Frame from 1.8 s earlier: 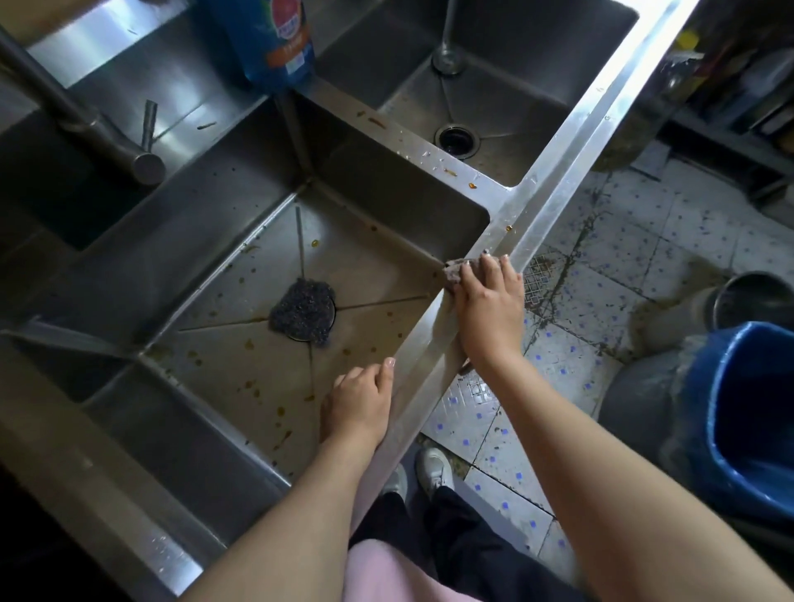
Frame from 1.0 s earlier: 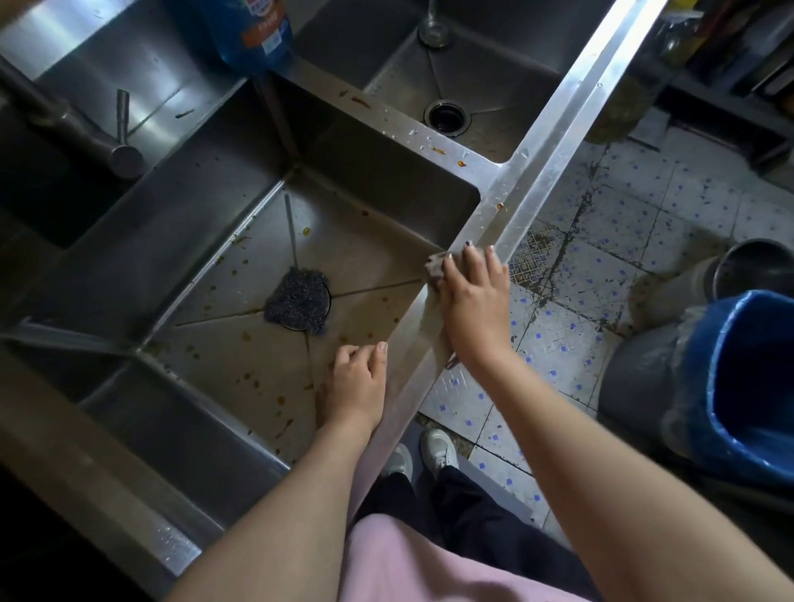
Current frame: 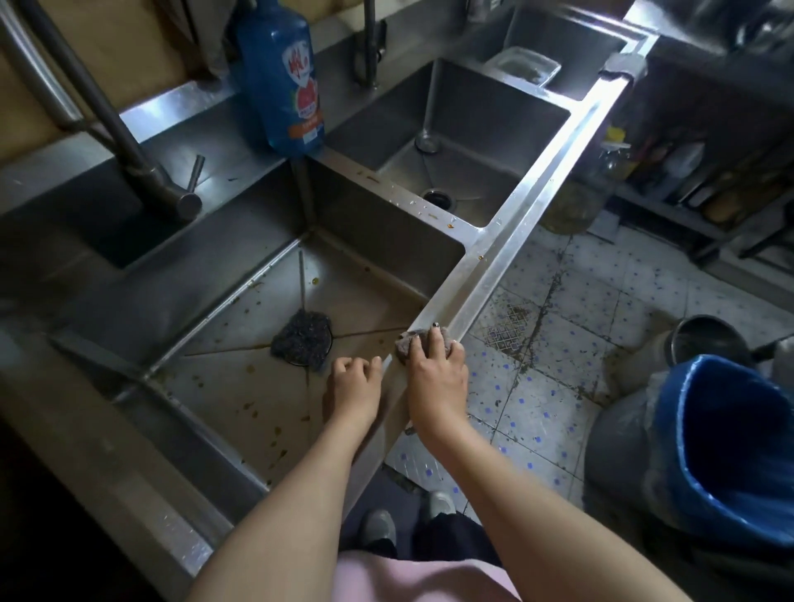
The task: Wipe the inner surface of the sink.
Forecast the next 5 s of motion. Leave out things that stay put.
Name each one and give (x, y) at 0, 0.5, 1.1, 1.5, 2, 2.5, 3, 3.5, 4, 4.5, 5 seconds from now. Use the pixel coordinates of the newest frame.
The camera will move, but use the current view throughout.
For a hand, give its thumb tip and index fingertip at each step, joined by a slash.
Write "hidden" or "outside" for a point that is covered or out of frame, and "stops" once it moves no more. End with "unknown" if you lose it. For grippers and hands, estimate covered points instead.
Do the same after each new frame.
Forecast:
small gray cleaning cloth: (411, 348) (461, 290) (481, 270) (475, 264) (466, 240) (466, 237) (434, 222) (432, 221) (406, 212) (428, 225) (394, 206)
left hand: (373, 358)/(368, 372) (402, 325)/(395, 329) (449, 298)/(434, 297) (454, 273)/(433, 270) (459, 265)/(441, 273) (452, 259)/(440, 283) (450, 262)/(445, 292) (448, 267)/(445, 294) (448, 265)/(451, 295) (448, 263)/(443, 292) (449, 260)/(451, 294)
right hand: (420, 361)/(419, 328) (488, 339)/(473, 308) (478, 265)/(466, 253) (474, 257)/(465, 252) (460, 236)/(450, 219) (471, 242)/(458, 228) (436, 216)/(420, 208) (438, 219)/(420, 208) (412, 212)/(393, 201) (437, 229)/(416, 217) (400, 206)/(381, 196)

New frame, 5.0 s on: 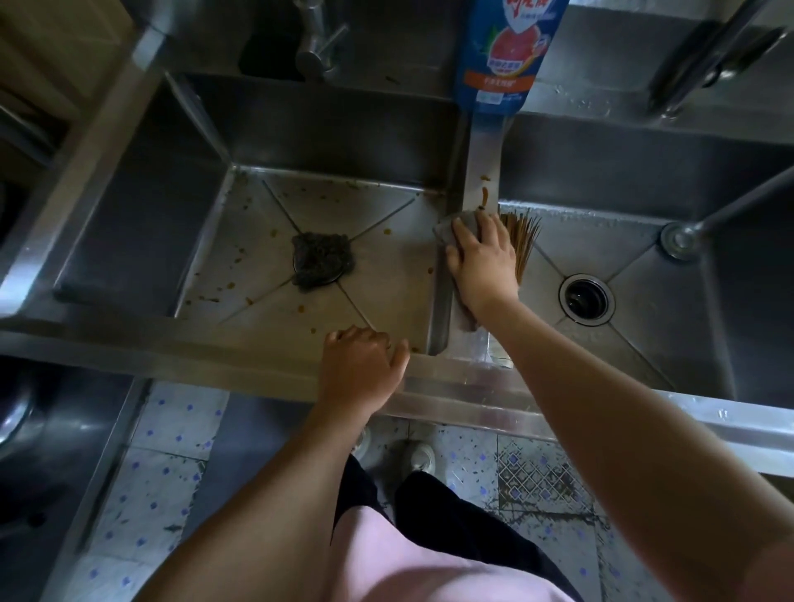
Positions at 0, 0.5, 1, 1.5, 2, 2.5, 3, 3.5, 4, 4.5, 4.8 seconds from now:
small gray cleaning cloth: (454, 237) (448, 300) (452, 261) (459, 227) (471, 178) (475, 128) (471, 182) (478, 126) (474, 176) (479, 141) (475, 193)
left hand: (401, 338)/(383, 365) (401, 336)/(383, 352) (417, 323)/(392, 332) (458, 276)/(445, 237) (480, 264)/(455, 245) (474, 250)/(448, 233) (481, 253)/(461, 241) (475, 254)/(448, 239) (482, 248)/(454, 244) (475, 254)/(450, 239) (479, 244)/(466, 244)
right hand: (453, 241)/(459, 216) (445, 313)/(455, 278) (452, 269)/(459, 242) (460, 222)/(465, 203) (468, 167)/(481, 145) (474, 131)/(485, 112) (469, 180)/(478, 161) (477, 134)/(486, 115) (471, 174)/(480, 155) (473, 148)/(485, 127) (476, 184)/(484, 162)

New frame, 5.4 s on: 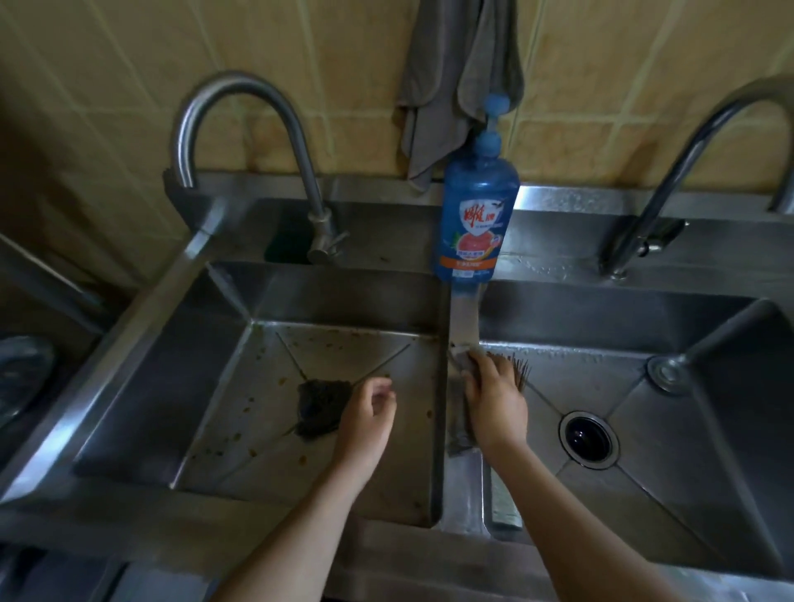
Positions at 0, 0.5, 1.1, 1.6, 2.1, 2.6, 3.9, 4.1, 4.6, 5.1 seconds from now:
small gray cleaning cloth: (462, 385) (374, 326) (360, 279) (355, 252) (371, 253) (404, 253) (370, 259) (366, 266) (329, 329) (262, 339)
left hand: (391, 392)/(393, 383) (303, 332)/(306, 324) (303, 275)/(294, 258) (319, 266)/(308, 242) (315, 275)/(310, 243) (316, 280)/(310, 242) (315, 279)/(310, 242) (304, 271)/(301, 238) (244, 314)/(241, 289) (177, 327)/(177, 303)
right hand: (468, 369)/(471, 349) (374, 314)/(392, 299) (362, 269)/(373, 257) (348, 268)/(352, 272) (363, 257)/(378, 259) (393, 255)/(411, 258) (365, 278)/(374, 257) (364, 301)/(369, 280) (331, 315)/(333, 304) (266, 326)/(271, 314)

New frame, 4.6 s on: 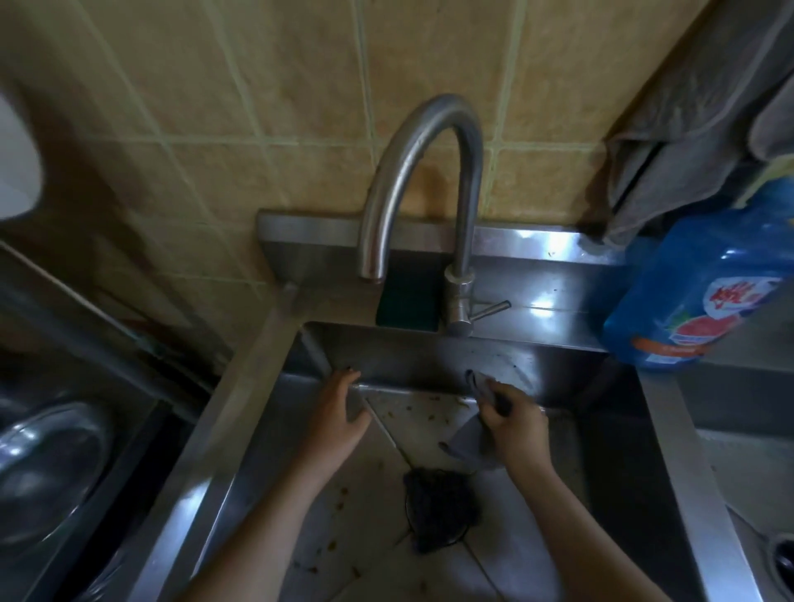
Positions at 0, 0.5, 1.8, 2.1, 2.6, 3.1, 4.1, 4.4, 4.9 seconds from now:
small gray cleaning cloth: (478, 428) (394, 444) (283, 305) (308, 303) (349, 300) (310, 305) (314, 304) (339, 301) (338, 327)
left hand: (368, 407)/(359, 368) (285, 428)/(282, 391) (269, 336)/(273, 319) (273, 342)/(269, 311) (274, 340)/(270, 311) (271, 336)/(269, 309) stops
right hand: (480, 408)/(478, 391) (400, 427)/(403, 408) (281, 312)/(292, 307) (312, 318)/(321, 309) (348, 320)/(355, 307) (317, 320)/(322, 305) (316, 320)/(326, 309) (334, 318)/(347, 307) (341, 367)/(343, 328)

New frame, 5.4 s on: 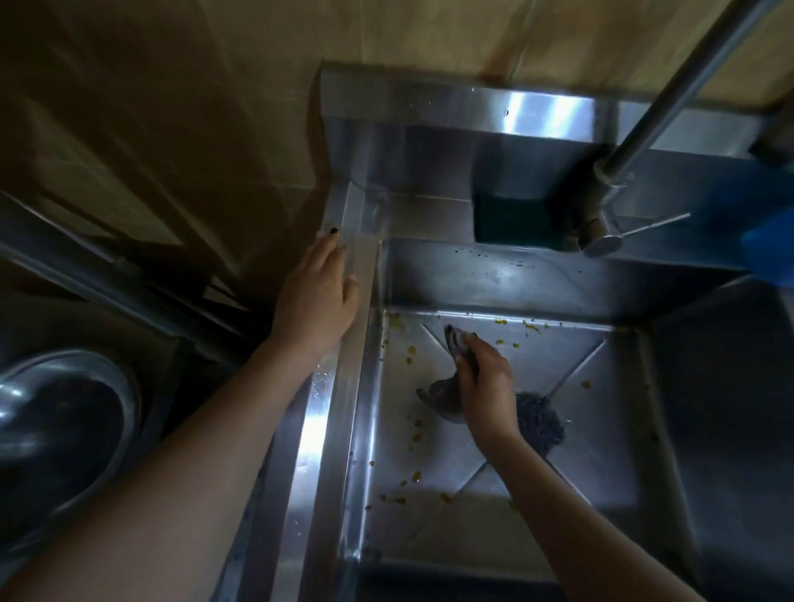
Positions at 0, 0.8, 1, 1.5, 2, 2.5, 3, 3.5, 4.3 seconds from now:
small gray cleaning cloth: (450, 379) (388, 435) (380, 415) (383, 420) (384, 374) (387, 357) (384, 368) (389, 338) (383, 367)
left hand: (349, 272)/(343, 243) (344, 345)/(329, 304) (344, 340)/(332, 301) (343, 336)/(342, 300) stops
right hand: (459, 354)/(458, 335) (391, 424)/(389, 405) (389, 400)/(391, 387) (381, 419)/(390, 393) (384, 364)/(392, 352) (389, 351)/(401, 339) (383, 367)/(393, 352) (392, 340)/(402, 329) (383, 366)/(392, 357)

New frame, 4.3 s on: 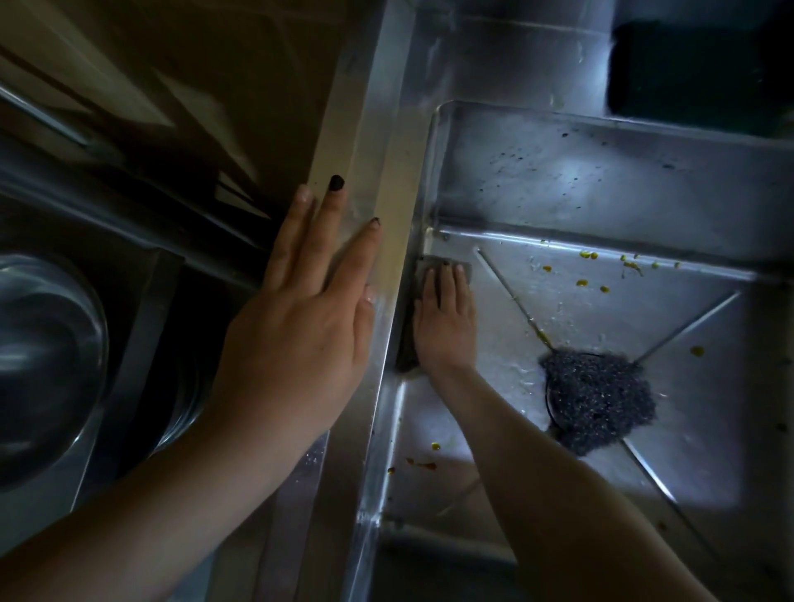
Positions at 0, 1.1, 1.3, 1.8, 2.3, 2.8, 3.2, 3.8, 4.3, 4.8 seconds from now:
small gray cleaning cloth: (419, 305) (425, 323) (426, 296) (487, 303) (463, 347) (494, 409) (465, 484) (408, 490) (410, 471) (422, 408)
left hand: (362, 276)/(365, 213) (362, 276)/(364, 212) (361, 275)/(364, 212) (365, 277)/(366, 213) (365, 281)/(367, 214) (374, 309)/(375, 254) (337, 472)/(341, 362) (337, 497)/(343, 408) stops
right hand: (419, 306)/(431, 293) (426, 323)/(438, 308) (427, 288)/(437, 273) (486, 303)/(505, 281) (471, 357)/(476, 320) (496, 383)/(508, 352) (454, 457)/(463, 420) (396, 490)/(412, 433) (401, 537)/(405, 459) (405, 428)/(417, 379)

